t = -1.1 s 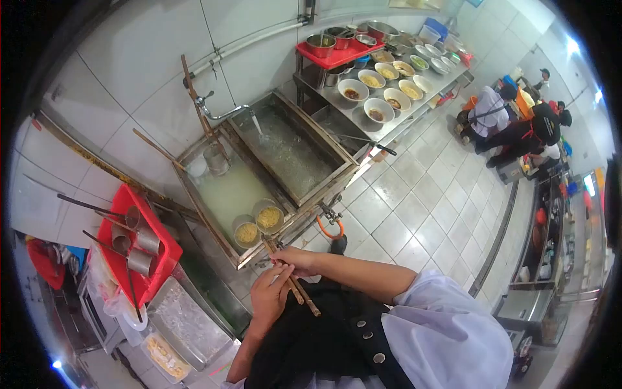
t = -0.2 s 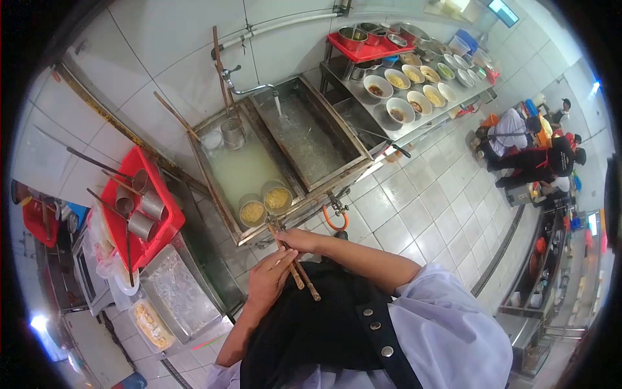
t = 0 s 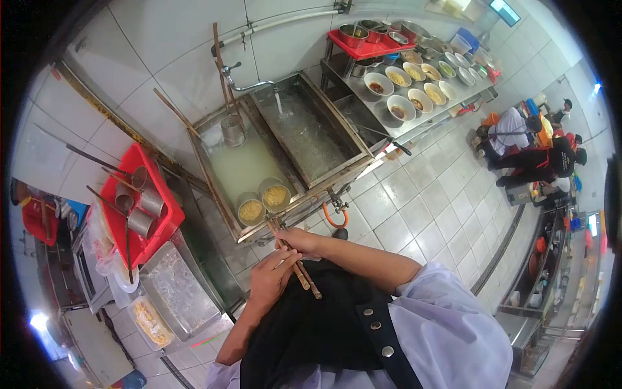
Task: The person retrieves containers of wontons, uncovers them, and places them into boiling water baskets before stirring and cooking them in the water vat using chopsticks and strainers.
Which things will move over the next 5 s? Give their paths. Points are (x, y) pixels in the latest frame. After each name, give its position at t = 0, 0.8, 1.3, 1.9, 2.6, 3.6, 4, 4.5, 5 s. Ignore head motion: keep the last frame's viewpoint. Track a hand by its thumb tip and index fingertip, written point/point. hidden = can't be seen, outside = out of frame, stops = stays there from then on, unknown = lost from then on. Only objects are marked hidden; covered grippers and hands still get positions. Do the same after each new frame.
long-handled metal noodle strainer: (275, 196) (264, 204) (261, 205) (265, 202) (255, 185) (272, 193) (279, 157) (397, 63) (394, 62)
long-handled metal noodle strainer: (251, 210) (238, 219) (236, 218) (241, 215) (233, 199) (247, 204) (250, 204) (271, 182) (288, 164)
left hand: (294, 266)/(299, 255) (287, 279)/(291, 265) (275, 254)/(290, 264) (281, 259)/(288, 270) (274, 245)/(281, 256) (277, 245)/(290, 249) (262, 248)/(273, 248) (263, 227)/(273, 224) (290, 205)/(296, 202)
right hand: (275, 233)/(278, 247) (271, 245)/(277, 252) (269, 244)/(277, 258) (278, 237)/(287, 243) (256, 63)/(252, 59) (267, 233)/(275, 245) (303, 180)/(304, 189) (373, 84)/(371, 84) (367, 83)/(366, 82)

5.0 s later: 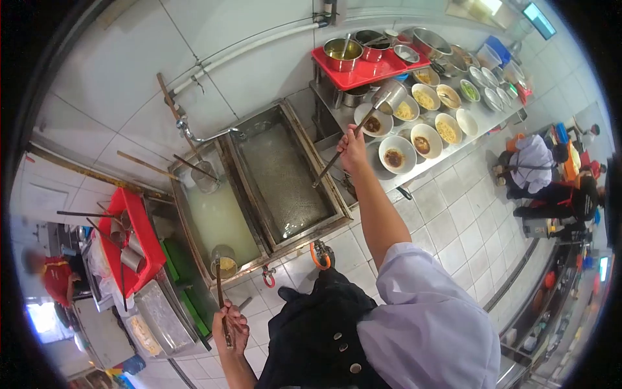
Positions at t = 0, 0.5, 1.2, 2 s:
long-handled metal noodle strainer: (389, 97) (394, 94) (133, 282) (110, 309)
long-handled metal noodle strainer: (224, 263) (222, 263) (190, 296) (200, 292)
left hand: (220, 309)/(226, 305) (228, 313)/(235, 309) (226, 332)/(235, 331) (229, 338)/(242, 344)
right hand: (349, 128)/(349, 126) (355, 125)/(355, 123) (163, 292)/(162, 295) (219, 314)/(236, 321)

